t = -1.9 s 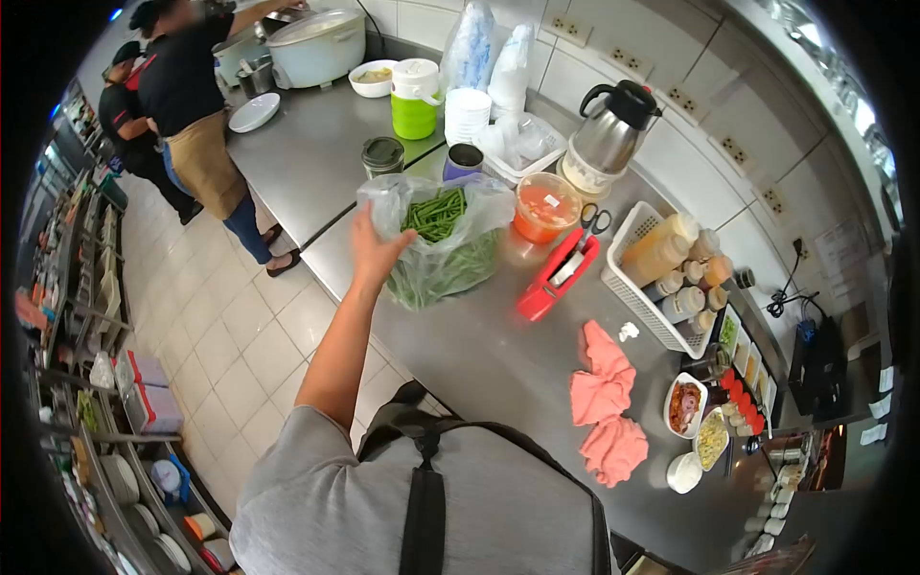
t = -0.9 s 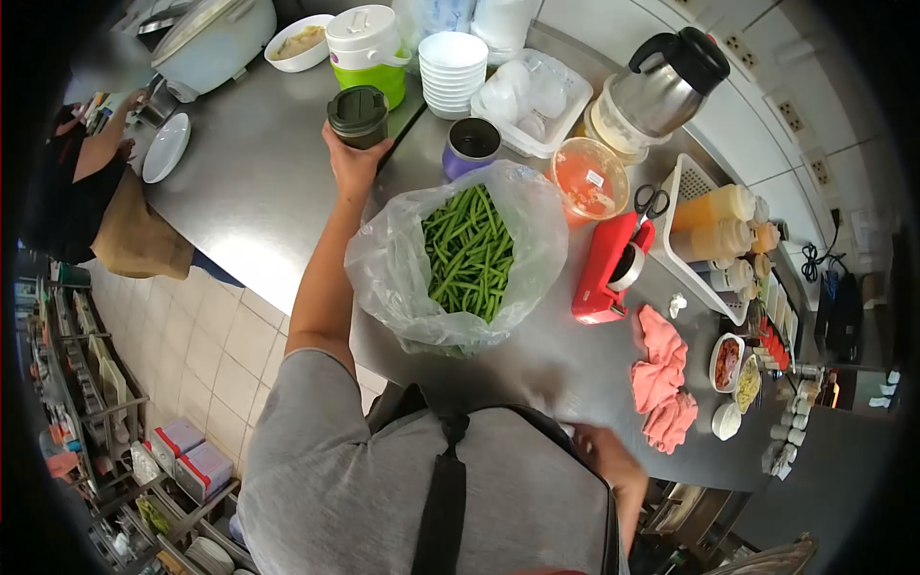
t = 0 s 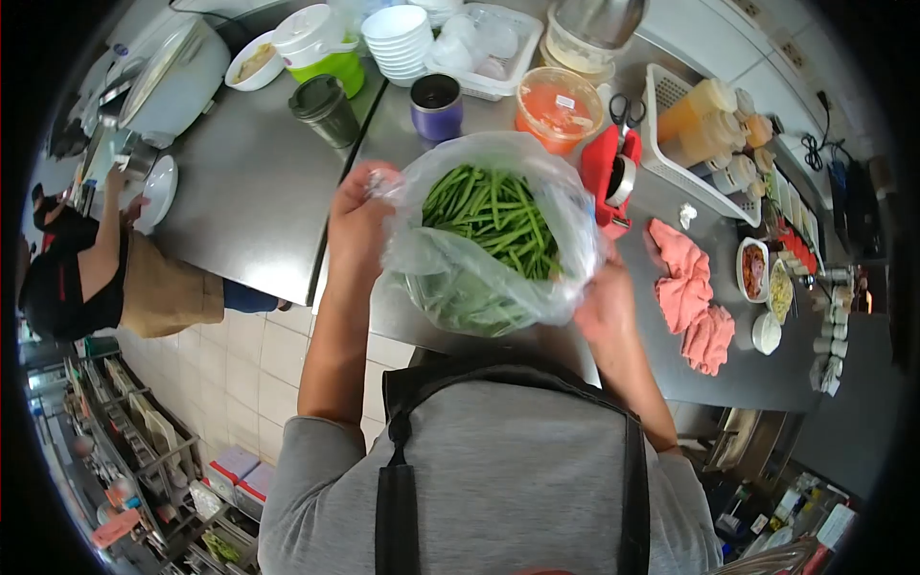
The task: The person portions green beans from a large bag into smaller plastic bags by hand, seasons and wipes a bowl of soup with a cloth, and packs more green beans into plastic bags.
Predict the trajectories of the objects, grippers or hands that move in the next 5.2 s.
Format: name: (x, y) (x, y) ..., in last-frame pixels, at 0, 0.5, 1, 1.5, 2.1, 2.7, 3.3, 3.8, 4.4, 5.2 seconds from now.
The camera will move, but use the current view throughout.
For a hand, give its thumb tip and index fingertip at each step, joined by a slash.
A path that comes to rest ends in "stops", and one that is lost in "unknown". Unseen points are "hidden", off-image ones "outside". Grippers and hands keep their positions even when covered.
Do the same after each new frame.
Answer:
large plastic bag of green beans: (489, 234) (497, 263) (508, 253) (497, 243) (497, 243) (497, 243) (497, 243) (494, 251) (514, 263) (530, 281)
small clear plastic bag: hidden hidden hidden hidden hidden outside (701, 312) (648, 335) (667, 330) (667, 330)
left hand: (393, 201)/(396, 173) (421, 215)/(402, 182) (388, 173)/(415, 180) (377, 230)/(371, 199) outside outside (523, 259)/(527, 226) (521, 270)/(544, 216) (521, 275)/(534, 234) (543, 280)/(552, 227)
right hand: (572, 261)/(568, 220) (584, 303)/(586, 274) (607, 318)/(596, 285) (630, 356)/(645, 332) (629, 357)/(643, 334) (685, 294)/(677, 280) (702, 343)/(714, 328) (618, 354)/(624, 333) (579, 274)/(594, 234) (514, 286)/(550, 210)

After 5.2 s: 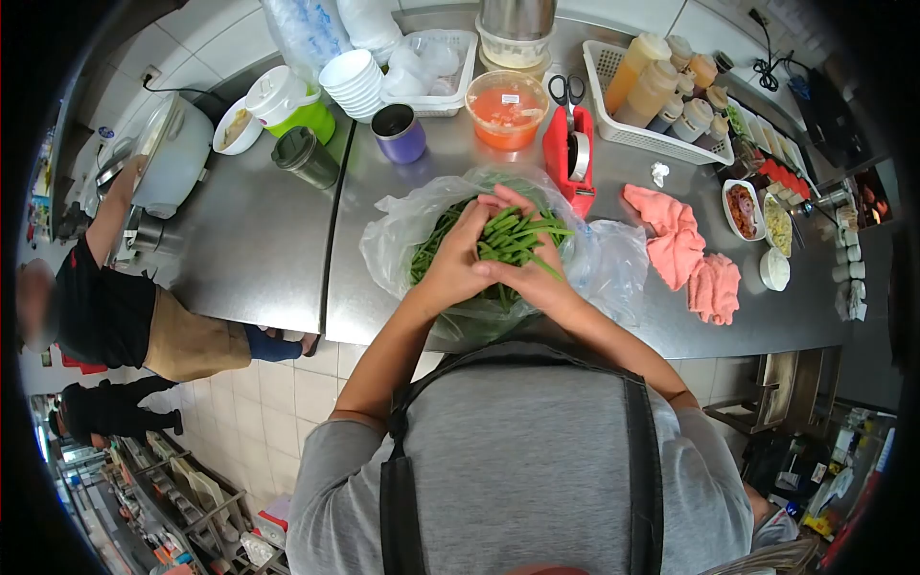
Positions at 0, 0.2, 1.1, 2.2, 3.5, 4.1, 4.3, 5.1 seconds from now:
bunch of green beans: (515, 239) (528, 238) (494, 208) (504, 271) (453, 227) (485, 248) (477, 240) (485, 248)
left hand: (513, 256)/(508, 207) (524, 260)/(515, 209) (521, 218)/(489, 185) (511, 241)/(539, 231) (452, 197)/(456, 165) (506, 224)/(506, 212) (488, 216)/(487, 199) (491, 223)/(501, 199)
right hand: (479, 262)/(499, 190) (495, 227)/(498, 207) (523, 171)/(499, 178) (518, 122)/(462, 144) (527, 272)/(522, 294) (522, 245)/(522, 237) (514, 257)/(506, 233) (530, 198)/(533, 192)

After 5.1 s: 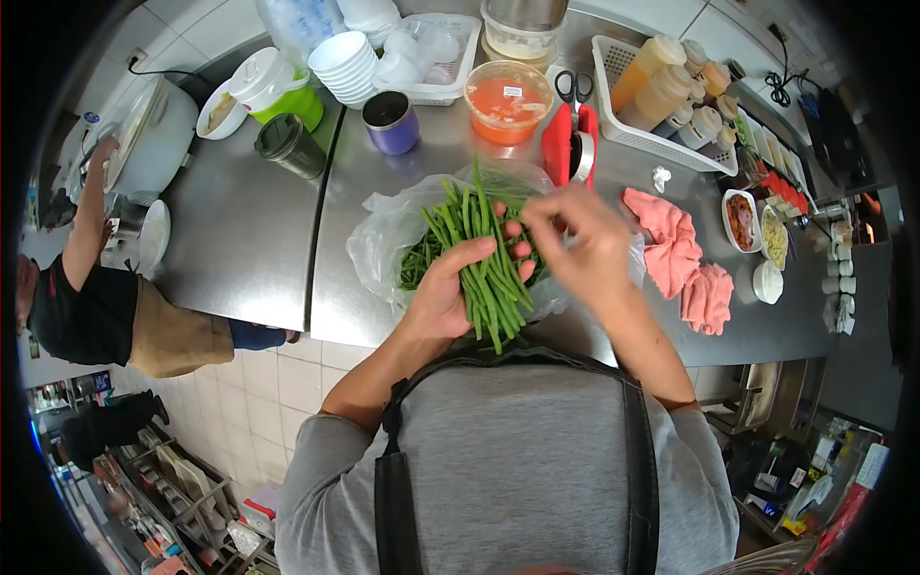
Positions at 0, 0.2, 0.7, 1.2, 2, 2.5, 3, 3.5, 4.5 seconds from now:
small clear plastic bag: (632, 262) (632, 262) (632, 262) (632, 262) (632, 262) (638, 296) (709, 273) (702, 276) (670, 267)
bunch of green beans: (483, 262) (475, 254) (508, 303) (509, 333) (485, 241) (503, 255) (621, 305) (609, 323) (602, 238)
left hand: (491, 236)/(503, 208) (485, 219)/(498, 197) (507, 276)/(564, 269) (499, 308)/(561, 326) (494, 222)/(501, 193) (527, 241)/(532, 219) (634, 322)/(634, 286) (628, 292)/(629, 297) (620, 257)/(626, 248)
right hand: (535, 211)/(540, 206) (505, 256)/(506, 240) (511, 162)/(461, 202) (492, 256)/(479, 280) (549, 287)/(552, 241) (643, 316)/(635, 306) (665, 300)/(651, 262) (638, 314)/(635, 277) (622, 333)/(610, 295)

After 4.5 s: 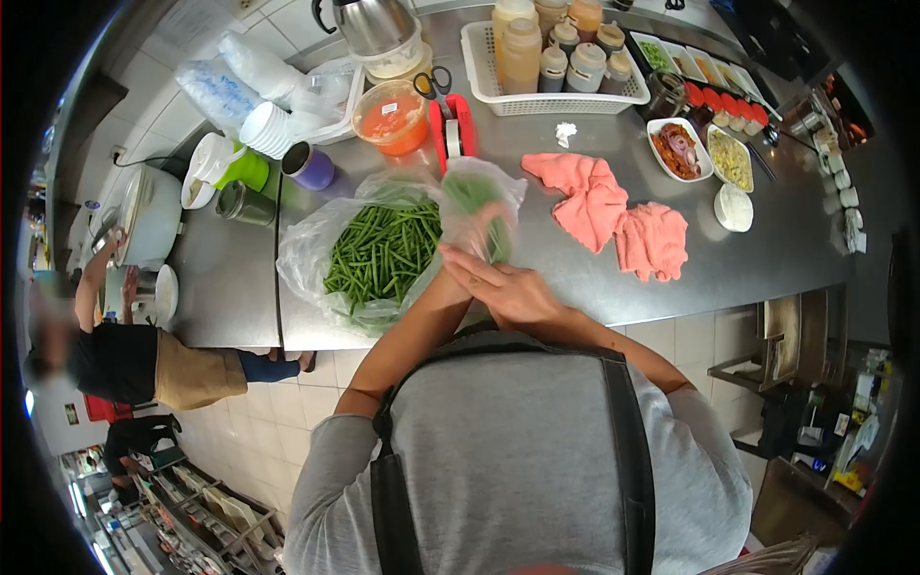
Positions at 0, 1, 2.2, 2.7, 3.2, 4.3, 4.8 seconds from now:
small clear plastic bag: (479, 210) (479, 215) (498, 247) (508, 240) (526, 214) (511, 280) (511, 280)
bunch of green beans: (477, 208) (482, 200) (517, 232) hidden hidden (515, 282) (515, 282)
seasoning squeeze bottle: (614, 75) (614, 75) (614, 75) (614, 75) (614, 75) (619, 66) (638, 70)
left hand: (502, 221)/(508, 211) (485, 225)/(493, 214) (515, 234)/(512, 226) (528, 265)/(531, 245) (490, 260)/(482, 249) (632, 80)/(610, 48) (645, 82)/(635, 43)
right hand: (497, 292)/(452, 256) (508, 271)/(514, 269) (520, 276)/(521, 281) (541, 239)/(532, 227) (582, 228)/(561, 167) (720, 301)/(723, 279) (778, 299)/(779, 291)

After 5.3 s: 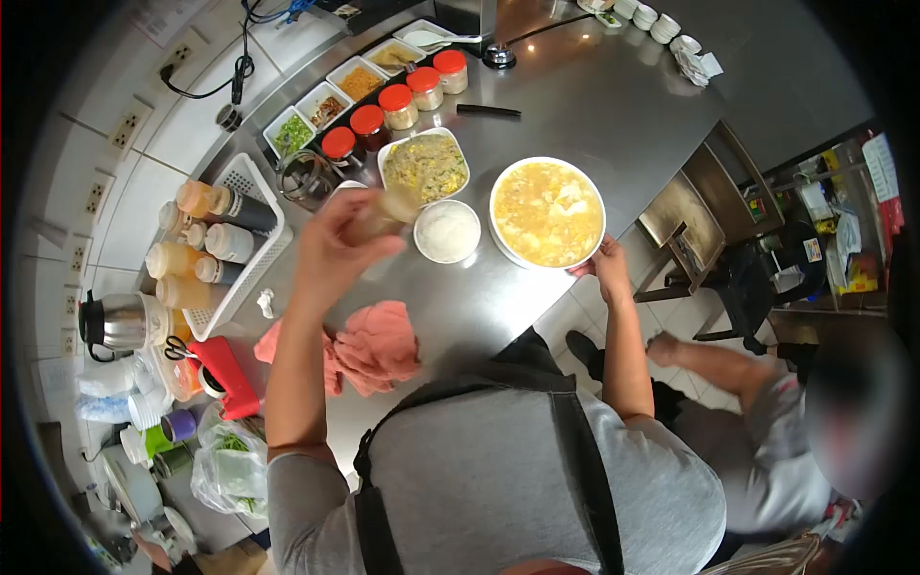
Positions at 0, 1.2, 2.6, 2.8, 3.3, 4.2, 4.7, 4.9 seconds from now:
seasoning squeeze bottle: (377, 217) (511, 182) (236, 225) (249, 223) stops
pink cloth: (378, 345) (378, 345) (378, 345) (378, 345) (423, 351) (602, 262) (535, 268) (534, 275)
white bowl of yellow soup: (548, 213) (546, 215) (546, 215) (546, 215) (546, 215) (551, 209) (547, 190) (546, 191)
left hand: (388, 228)/(372, 187) (544, 198)/(547, 188) (256, 214)/(224, 214) (264, 219)/(235, 218) (415, 355)/(404, 345) (578, 229)/(521, 236) (488, 197)/(492, 190) (497, 208)/(500, 207)
right hand: (589, 236)/(583, 233) (653, 203)/(647, 197) (603, 233)/(603, 214) (610, 243)/(613, 223) (606, 208)/(602, 184) (602, 239)/(559, 158) (604, 227)/(588, 156) (600, 205)/(559, 132)

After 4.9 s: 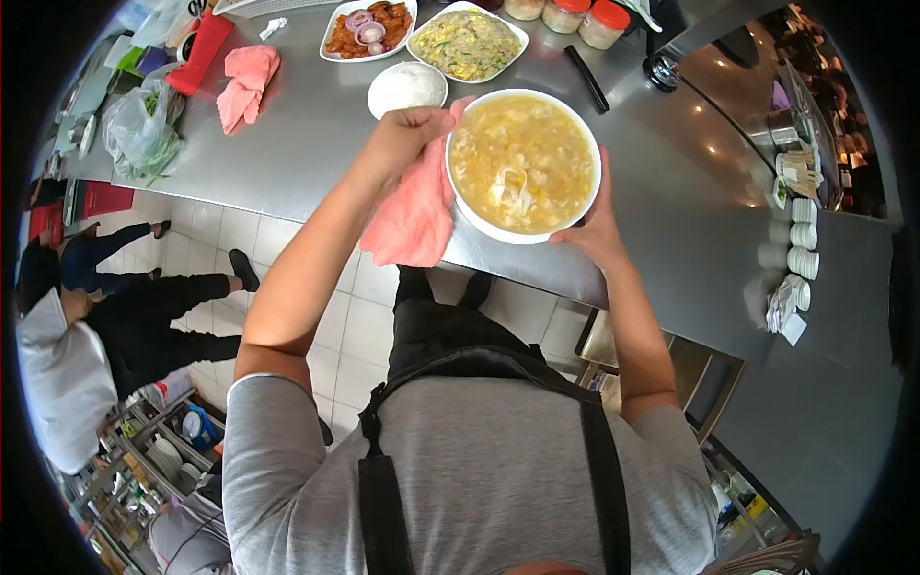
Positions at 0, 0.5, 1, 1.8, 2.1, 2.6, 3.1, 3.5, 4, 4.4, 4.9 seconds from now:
pink cloth: (415, 206) (444, 224) (432, 201) (447, 216) (452, 201) (462, 224) (279, 159) stops
white bowl of yellow soup: (523, 164) (527, 163) (538, 156) (549, 147) (557, 139) (559, 138) (560, 137) (561, 136) (635, 168) (715, 171) (754, 115)
white plate: (513, 191) (513, 191) (513, 191) (513, 191) (513, 191) (513, 191) (535, 151) (537, 156) (599, 179) (676, 173) (725, 116)
left hand: (453, 115)/(463, 121) (448, 159)/(451, 168) (484, 85)/(488, 90) (472, 122)/(469, 134) (501, 74)/(502, 83) (525, 267)/(530, 257) (317, 155)/(310, 144) (317, 144)/(306, 137) (321, 142)/(311, 136) (347, 159)/(321, 142) (347, 157)/(336, 147)
right hand: (545, 234)/(607, 145) (533, 253)/(597, 164) (547, 235)/(615, 180) (530, 278)/(604, 192) (487, 294)/(569, 208) (541, 263)/(584, 219) (574, 194)/(572, 183) (571, 197)/(573, 189) (617, 225)/(622, 213) (689, 215)/(689, 211) (735, 147)/(731, 146)

